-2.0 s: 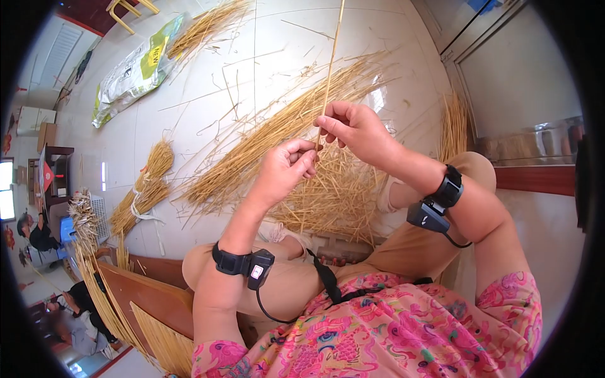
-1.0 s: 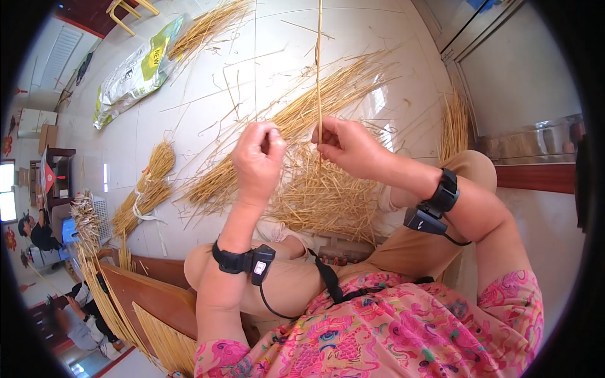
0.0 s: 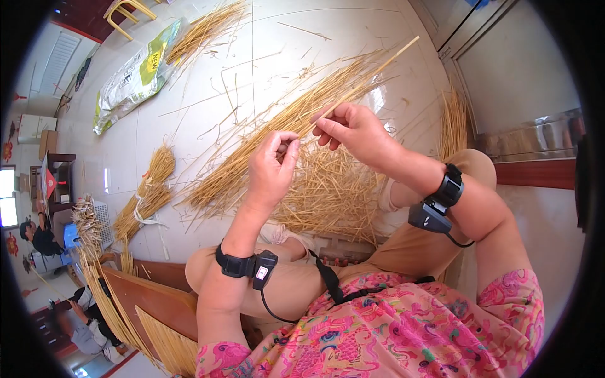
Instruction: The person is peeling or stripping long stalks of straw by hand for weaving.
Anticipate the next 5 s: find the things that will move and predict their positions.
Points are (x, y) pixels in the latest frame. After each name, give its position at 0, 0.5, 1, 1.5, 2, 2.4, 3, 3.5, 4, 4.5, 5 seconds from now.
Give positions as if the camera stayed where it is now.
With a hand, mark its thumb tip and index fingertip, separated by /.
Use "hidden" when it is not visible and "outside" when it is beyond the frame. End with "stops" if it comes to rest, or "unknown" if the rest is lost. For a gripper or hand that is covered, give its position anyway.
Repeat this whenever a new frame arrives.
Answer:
long straw stalk: (321, 117) (314, 124) (313, 126) (312, 128) (313, 129) (277, 120) (305, 123) (306, 128) (310, 129) (297, 125) (294, 131)
left hand: (296, 142)/(295, 139) (298, 143)/(295, 144) (299, 143)/(294, 145) (297, 144)/(292, 144) (299, 145)/(296, 145) (259, 137)/(256, 138) (283, 141)/(282, 138) (285, 143)/(285, 135) (292, 144)/(290, 139) (281, 140)/(277, 138) (289, 144)/(286, 141)
right hand: (320, 121)/(315, 122) (318, 125)/(315, 130) (322, 125)/(315, 129) (324, 124)/(319, 128) (327, 121)/(323, 122) (359, 102)/(355, 107) (329, 109)/(326, 114) (332, 113)/(327, 115) (337, 111)/(334, 113) (323, 126)/(321, 123) (327, 103)/(325, 107)

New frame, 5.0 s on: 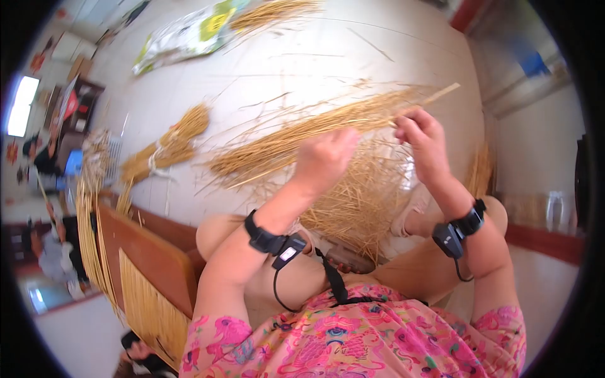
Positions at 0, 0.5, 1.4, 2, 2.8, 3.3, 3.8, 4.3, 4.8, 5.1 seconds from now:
long straw stalk: (364, 130) (367, 137) (365, 134) (362, 122) (378, 129) (363, 124) (360, 124) (405, 117) (508, 222) hidden
left hand: (356, 140)/(354, 136) (363, 144)/(354, 148) (357, 142)/(353, 153) (351, 133)/(351, 143) (360, 141)/(358, 145) (347, 130)/(341, 131) (349, 130)/(345, 129) (354, 142)/(362, 121) (341, 136)/(346, 108) (332, 162)/(335, 138)
right hand: (400, 117)/(396, 119) (411, 110)/(409, 111) (402, 106)/(399, 103) (404, 153)/(405, 156) (410, 113)/(403, 112) (429, 105)/(419, 112) (400, 161)/(399, 147) (416, 125)/(416, 124) (505, 238)/(505, 237) (457, 284)/(458, 284)

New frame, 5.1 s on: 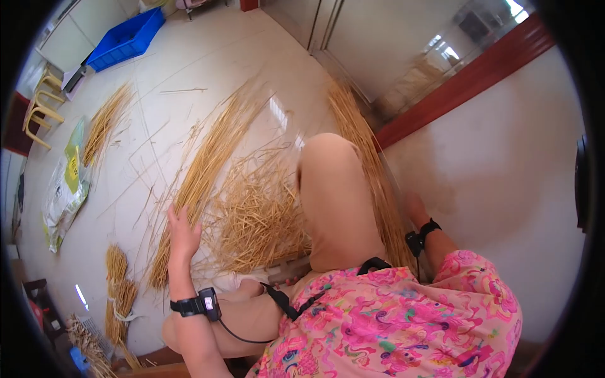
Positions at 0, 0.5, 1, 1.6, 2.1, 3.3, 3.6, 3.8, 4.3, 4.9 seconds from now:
long straw stalk: hidden hidden hidden (172, 199) (154, 157) (206, 107) (210, 94) (201, 101) (216, 125) (194, 140)
left hand: (198, 225)/(185, 206) (210, 242)/(208, 240) (195, 234)/(194, 235) (168, 227)/(167, 225) (148, 221)/(147, 220) (161, 212)/(173, 205) (180, 208)/(186, 200) (187, 204)/(190, 201) (188, 204)/(188, 202) (183, 205)/(188, 203)
right hand: (406, 201)/(407, 199) (387, 123)/(385, 127) (206, 171)/(207, 164) (208, 179)/(207, 169) (201, 183)/(203, 173) (203, 101)/(201, 112) (207, 87)/(204, 100) (195, 103)/(194, 111) (182, 173)/(190, 177) (182, 176)/(191, 179)

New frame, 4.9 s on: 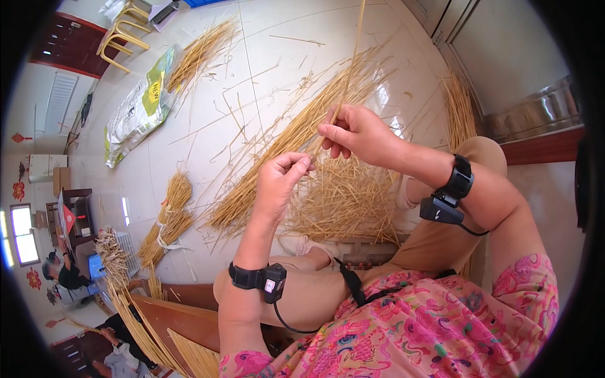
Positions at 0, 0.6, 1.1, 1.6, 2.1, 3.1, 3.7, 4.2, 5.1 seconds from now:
long straw stalk: (344, 93) (333, 103) (337, 107) (345, 98) (346, 87) (339, 92) (321, 113) (315, 133) (336, 121)
left hand: (307, 160)/(311, 158) (312, 172)/(316, 170) (311, 164)/(314, 166) (295, 158)/(296, 155) (295, 165)/(295, 152) (290, 158)/(284, 139) (291, 156)/(290, 153) (289, 155)/(288, 150) (295, 158)/(294, 152)
right hand: (321, 127)/(328, 134) (316, 147)/(325, 150) (317, 144)/(325, 148) (328, 119)/(332, 127) (334, 90)/(335, 96) (349, 76)/(338, 88) (336, 103)/(334, 115) (328, 197)/(335, 191) (326, 123)/(325, 133)

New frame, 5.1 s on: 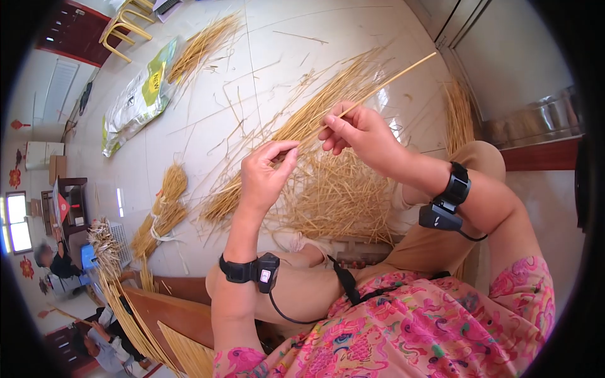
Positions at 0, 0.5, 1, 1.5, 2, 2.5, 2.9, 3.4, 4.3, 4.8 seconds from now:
long straw stalk: (338, 116) (335, 127) (333, 133) (329, 135) (326, 140) (325, 139) (324, 140) (326, 135) (329, 124) (330, 123)
left hand: (295, 151)/(294, 145) (297, 162)/(298, 157) (296, 165)/(299, 163) (296, 162)/(299, 158) (296, 167)/(297, 163) (295, 168)/(297, 166) (298, 170)/(299, 169) (283, 159)/(284, 162) (297, 165)/(301, 162) (289, 155)/(292, 156)
right hand: (329, 118)/(327, 127) (321, 133)/(319, 142) (318, 139)/(317, 147) (319, 140)/(316, 147) (317, 149)/(313, 156) (317, 146)/(312, 152) (318, 146)/(312, 152) (319, 138)/(313, 145) (326, 126)/(320, 130) (322, 133)/(314, 137)

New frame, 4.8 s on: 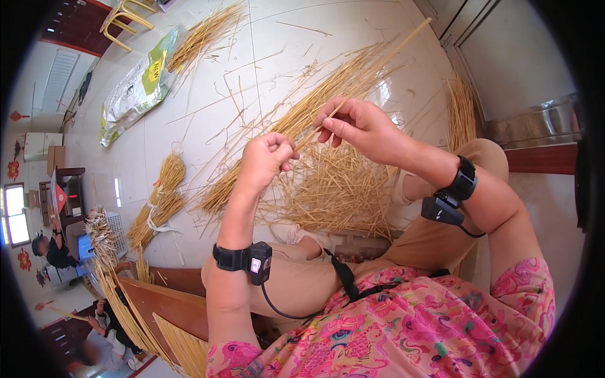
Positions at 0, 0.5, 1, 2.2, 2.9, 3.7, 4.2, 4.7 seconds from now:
long straw stalk: (334, 112) (341, 99) (336, 109) (342, 110) (364, 66) (359, 42) (538, 147) hidden
left hand: (290, 144)/(293, 145) (250, 140)/(246, 139) (301, 150)/(303, 146) (269, 128)/(274, 128) (295, 151)/(295, 142) (314, 139)/(308, 115) (298, 166)/(294, 139) (298, 184)/(295, 173)
right hand: (325, 121)/(317, 126) (335, 106)/(326, 108) (328, 115)/(325, 118) (329, 115)/(325, 120) (360, 67)/(354, 72) (355, 53)/(350, 51) (536, 149)/(537, 152) (517, 167)/(510, 174)

